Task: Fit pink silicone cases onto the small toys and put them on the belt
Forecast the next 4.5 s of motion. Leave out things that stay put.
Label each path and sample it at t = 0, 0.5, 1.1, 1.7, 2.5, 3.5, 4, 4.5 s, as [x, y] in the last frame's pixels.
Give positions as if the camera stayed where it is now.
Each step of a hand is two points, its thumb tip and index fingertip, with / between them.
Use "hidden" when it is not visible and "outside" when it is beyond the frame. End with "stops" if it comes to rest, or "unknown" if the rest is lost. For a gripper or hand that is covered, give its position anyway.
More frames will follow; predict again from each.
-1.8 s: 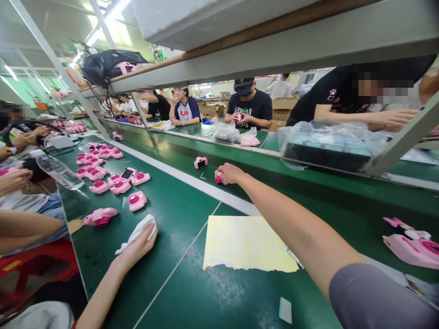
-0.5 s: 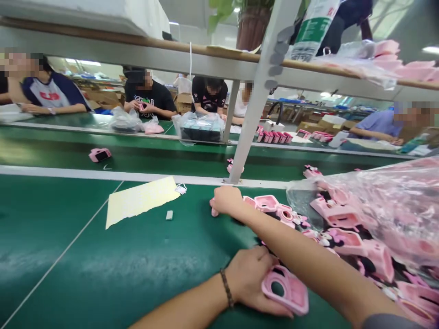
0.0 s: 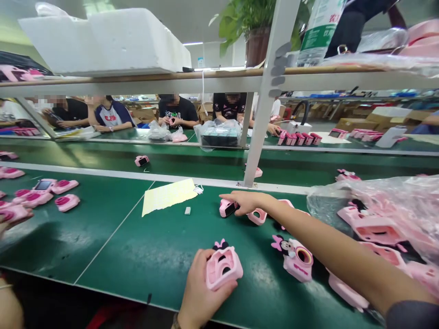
pink toy camera: [228, 207] [232, 211] [243, 243] [230, 285] [221, 270] [274, 292] [276, 291] [293, 303]
pink Minnie silicone case: [224, 267] [232, 270] [232, 271] [227, 273] [224, 267] [270, 283] [271, 281] [287, 295]
left hand: [230, 281]/[219, 258] [237, 286]/[226, 259] [239, 288]/[227, 254] [237, 297]/[229, 257] [235, 302]/[226, 255] [262, 305]/[247, 256] [265, 293]/[253, 261] [261, 304]/[270, 267]
right hand: [238, 215]/[219, 196] [245, 216]/[221, 211] [250, 262]/[229, 225] [255, 298]/[228, 263] [239, 287]/[229, 253] [262, 290]/[263, 275] [266, 289]/[266, 281] [288, 287]/[275, 274]

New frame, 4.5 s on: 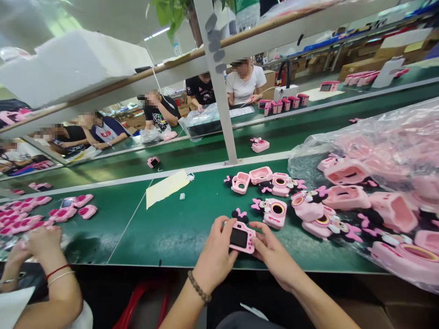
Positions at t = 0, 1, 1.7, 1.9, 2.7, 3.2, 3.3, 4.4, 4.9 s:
pink toy camera: [241, 239] [226, 226] [256, 157] [251, 141] [258, 148] stops
pink Minnie silicone case: [242, 236] [225, 225] [256, 155] [251, 140] [258, 147] stops
pink toy camera: [154, 162] [154, 162] [154, 162] [154, 162] [154, 162] [154, 162] [154, 162] [165, 160] [181, 171]
pink Minnie silicone case: [240, 183] [240, 183] [240, 183] [240, 183] [232, 183] [234, 221] [222, 221] hidden [221, 222]
left hand: [235, 249]/[240, 222] [231, 241]/[218, 217] [230, 224]/[222, 205] [232, 228]/[228, 215] [221, 231]/[212, 216] [224, 245]/[207, 217] [221, 239]/[212, 213] [180, 209]/[173, 190] [203, 214]/[202, 205]
right hand: [252, 233]/[249, 227] [266, 242]/[249, 235] [252, 152]/[248, 156] [243, 140]/[251, 139] [229, 180]/[218, 181] [233, 209]/[222, 215] [220, 220]/[225, 205] [161, 167]/[166, 153] [182, 177]/[181, 173]

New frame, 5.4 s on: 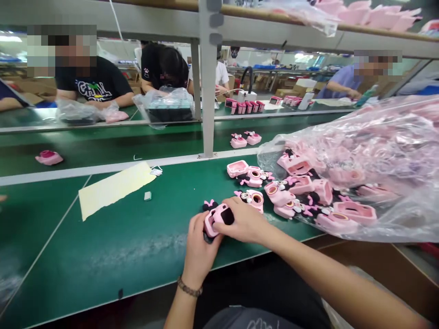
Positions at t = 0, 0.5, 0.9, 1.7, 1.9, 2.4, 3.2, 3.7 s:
pink toy camera: [220, 218] [225, 224] [225, 224] [218, 227] [222, 234] [222, 233] [225, 226] [226, 233]
pink Minnie silicone case: [211, 225] [214, 224] [216, 225] [221, 221] [225, 228] [224, 227] [225, 221] [224, 229]
left hand: [220, 229]/[211, 213] [221, 233]/[213, 215] [223, 234]/[215, 215] [223, 238]/[214, 214] [225, 241]/[218, 217] [234, 239]/[218, 218] [235, 236]/[222, 211] [230, 239]/[222, 217]
right hand: [216, 224]/[222, 210] [236, 234]/[219, 208] [235, 237]/[221, 223] [230, 223]/[223, 201] [235, 229]/[227, 205] [236, 230]/[235, 222] [237, 223]/[237, 219] [244, 225]/[236, 211]

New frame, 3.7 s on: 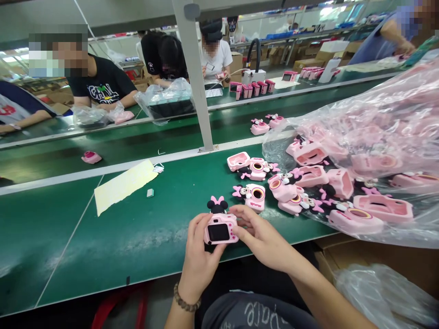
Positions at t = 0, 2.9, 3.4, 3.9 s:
pink toy camera: [221, 230] [239, 129] stops
pink Minnie silicone case: [221, 226] [239, 128] stops
pink Minnie silicone case: [282, 187] [282, 187] [287, 176] [276, 179]
right hand: [234, 226]/[228, 210] [251, 167]/[252, 156] [288, 187]/[295, 162] [282, 191]/[287, 171]

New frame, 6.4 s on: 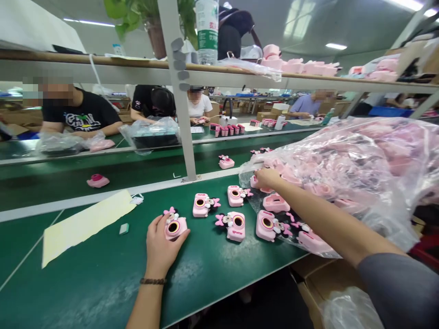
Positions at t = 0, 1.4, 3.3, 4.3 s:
pink toy camera: [98, 181] [98, 181] [121, 183] [164, 248]
pink Minnie silicone case: [175, 227] [176, 230] [166, 242] [168, 245]
pink Minnie silicone case: [268, 226] [204, 230] [212, 256] [212, 256]
pink Minnie silicone case: [259, 182] [209, 192] stops
left hand: [185, 229]/[171, 215] [182, 239]/[170, 218] [169, 258]/[161, 234] [181, 263]/[172, 235]
right hand: [256, 185]/[257, 179] [205, 207]/[201, 215] [133, 191]/[124, 179] [183, 254]/[169, 238]

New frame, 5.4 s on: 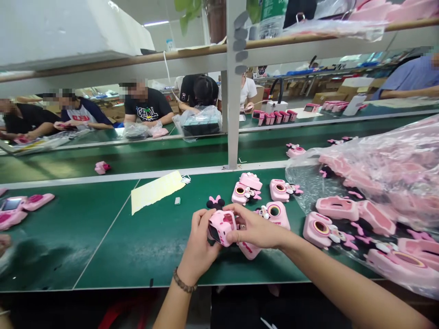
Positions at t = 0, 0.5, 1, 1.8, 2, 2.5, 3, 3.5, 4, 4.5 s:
pink toy camera: [219, 228] [222, 227] [223, 222] [236, 213] [250, 213] [257, 171] [253, 153] [266, 153] stops
pink Minnie silicone case: [224, 224] [224, 222] [223, 217] [237, 212] [250, 212] [258, 169] [253, 151] [266, 153] stops
pink Minnie silicone case: [250, 248] [250, 248] [250, 248] [250, 248] [250, 248] [250, 248] [250, 248] [231, 235] [220, 232] [230, 219]
pink Minnie silicone case: [276, 216] [276, 216] [276, 216] [276, 216] [276, 216] [276, 216] [276, 216] [276, 216] [278, 212] [266, 224]
left hand: [222, 236]/[217, 212] [234, 239]/[221, 215] [231, 231]/[221, 211] [241, 226]/[230, 200] [256, 226]/[253, 196] [233, 219]/[219, 193] unknown
right hand: [228, 241]/[223, 214] [230, 238]/[230, 221] [229, 225]/[230, 217] [249, 198]/[233, 205] [261, 197]/[238, 205] [259, 165]/[250, 167] [247, 152]/[260, 148] [292, 228]/[285, 201] [270, 217]/[273, 205] [292, 234]/[291, 217]

